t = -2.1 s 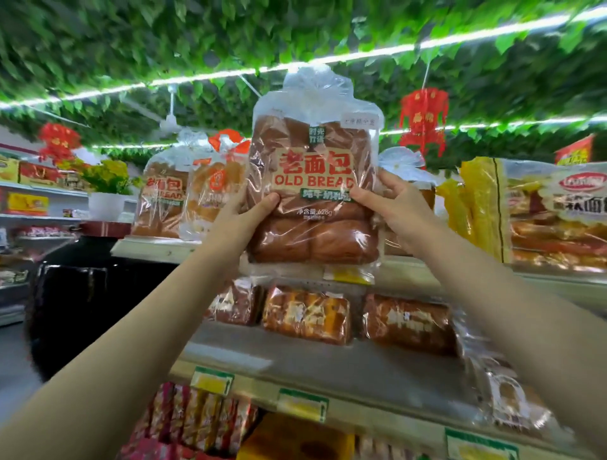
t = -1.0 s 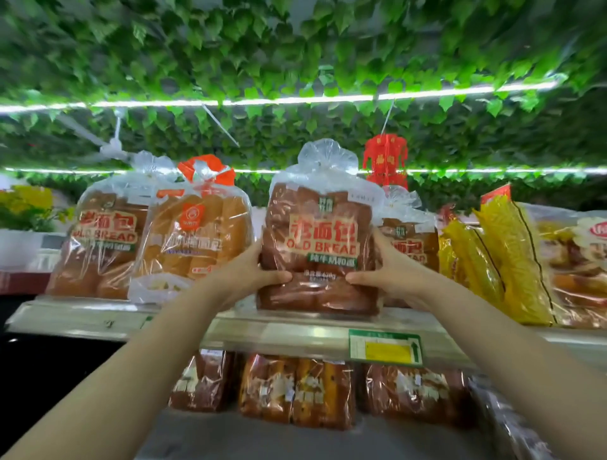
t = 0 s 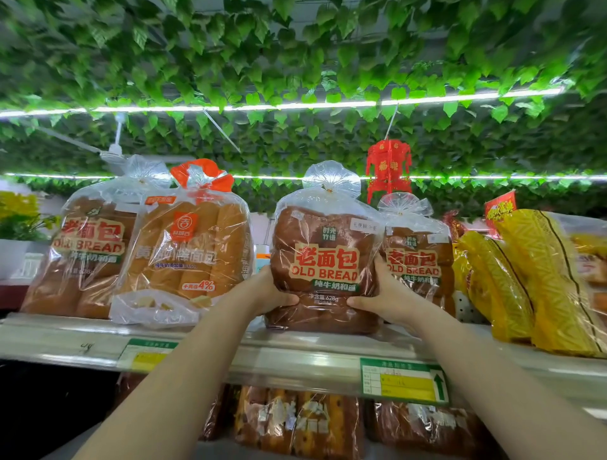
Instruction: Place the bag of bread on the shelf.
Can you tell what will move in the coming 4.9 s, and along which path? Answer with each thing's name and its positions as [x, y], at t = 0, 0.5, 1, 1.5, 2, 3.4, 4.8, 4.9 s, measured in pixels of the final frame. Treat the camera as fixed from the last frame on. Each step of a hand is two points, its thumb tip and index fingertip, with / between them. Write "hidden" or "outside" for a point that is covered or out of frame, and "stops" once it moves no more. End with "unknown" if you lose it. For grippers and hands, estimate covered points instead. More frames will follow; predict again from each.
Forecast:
dark brown Old Bread bag: [324, 263] [326, 262] [327, 259] [334, 252] stops
left hand: [298, 298]/[281, 275] [299, 300]/[279, 279] [300, 284]/[287, 285] [402, 240]/[370, 220] [549, 315]/[481, 282] unknown
right hand: [347, 302]/[369, 250] [345, 301]/[371, 247] [354, 267]/[378, 230] [459, 244]/[461, 213] outside unknown

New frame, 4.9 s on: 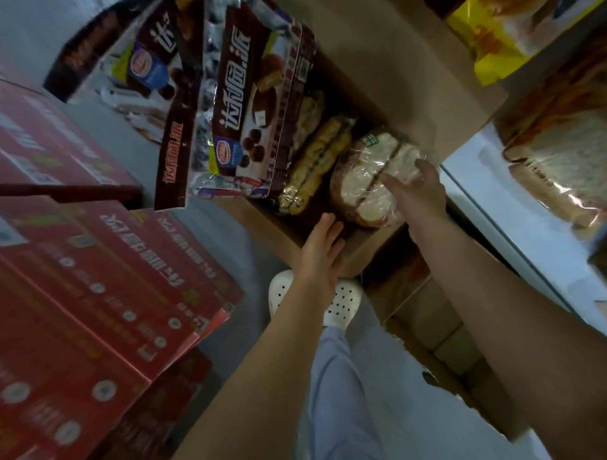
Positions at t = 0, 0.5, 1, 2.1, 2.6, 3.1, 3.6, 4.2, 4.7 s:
golden brown Old Bread bag: [375, 180] [374, 179] [380, 198] hidden hidden hidden hidden hidden hidden
left hand: [331, 215]/[333, 216] [316, 222]/[319, 222] [297, 223]/[302, 223] unknown
right hand: [380, 171]/[411, 157] [414, 179]/[409, 171] [448, 166]/[426, 160] unknown

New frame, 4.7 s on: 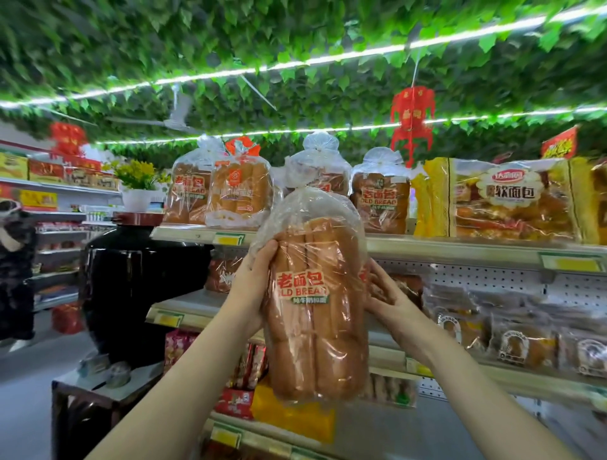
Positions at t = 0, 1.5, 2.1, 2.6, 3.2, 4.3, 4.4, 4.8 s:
dark brown Old Bread bag: [318, 174] [318, 174] [318, 174] [318, 174] [318, 174] [314, 193] stops
golden brown Old Bread bag: [314, 299] [364, 237] [372, 169] [377, 186] [378, 187] [380, 193] stops
left hand: [275, 243]/[284, 246] [332, 224]/[322, 214] [341, 167]/[335, 166] [355, 180]/[350, 179] [362, 224]/[353, 168] [339, 227]/[338, 183] [339, 227]/[339, 184] [334, 228]/[336, 184]
right hand: [354, 305]/[360, 262] [399, 240]/[398, 214] [395, 174]/[413, 150] [387, 192]/[402, 176] [385, 212]/[416, 156] [385, 227]/[398, 174] [385, 227]/[398, 174] [374, 226]/[385, 172]

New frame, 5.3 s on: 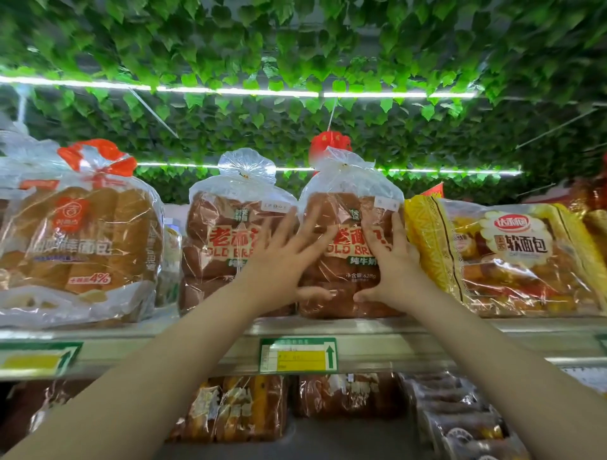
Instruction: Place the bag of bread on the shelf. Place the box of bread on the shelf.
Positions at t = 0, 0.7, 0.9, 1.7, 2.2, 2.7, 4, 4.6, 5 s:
golden brown Old Bread bag: [349, 247] [350, 245] [351, 244] [371, 257] [371, 257] hidden hidden hidden hidden
left hand: [335, 293]/[336, 221] [322, 308]/[339, 241] [327, 304]/[341, 236] [540, 446]/[431, 324] unknown
right hand: [352, 298]/[364, 214] [371, 305]/[376, 223] [370, 302]/[376, 222] outside/[551, 313] unknown

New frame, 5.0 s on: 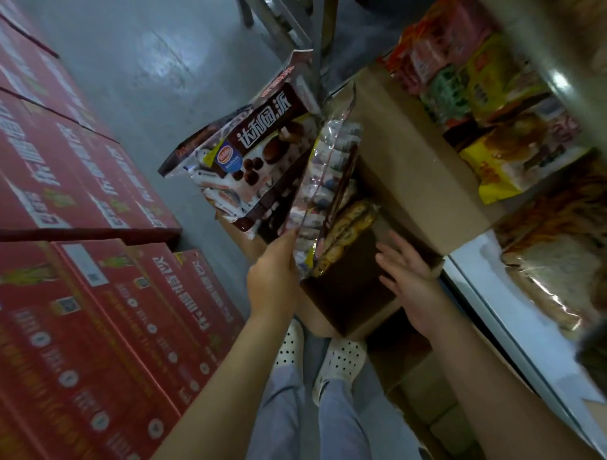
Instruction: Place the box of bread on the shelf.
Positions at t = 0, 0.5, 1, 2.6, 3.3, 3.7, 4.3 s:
brown chocolate pie multipack: [321, 190] [341, 268] [359, 257] hidden hidden hidden hidden
left hand: [286, 252]/[297, 230] [314, 269]/[332, 263] [307, 283]/[335, 279] unknown
right hand: [373, 256]/[383, 228] [391, 273]/[404, 254] [396, 293]/[367, 294] unknown

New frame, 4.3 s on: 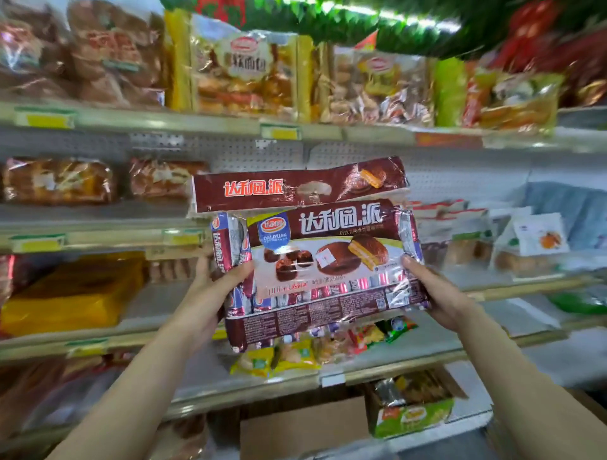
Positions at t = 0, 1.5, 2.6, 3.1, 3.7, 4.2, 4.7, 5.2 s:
brown chocolate pie multipack: [313, 251] [606, 238] outside outside outside outside [606, 90] [603, 103]
left hand: [253, 267]/[236, 253] [552, 222]/[517, 213] [591, 170]/[583, 164] outside outside/[603, 87] outside/[597, 74] [605, 91]/[585, 85] [583, 108]/[568, 80]
right hand: [395, 257]/[390, 260] outside outside outside outside outside outside outside

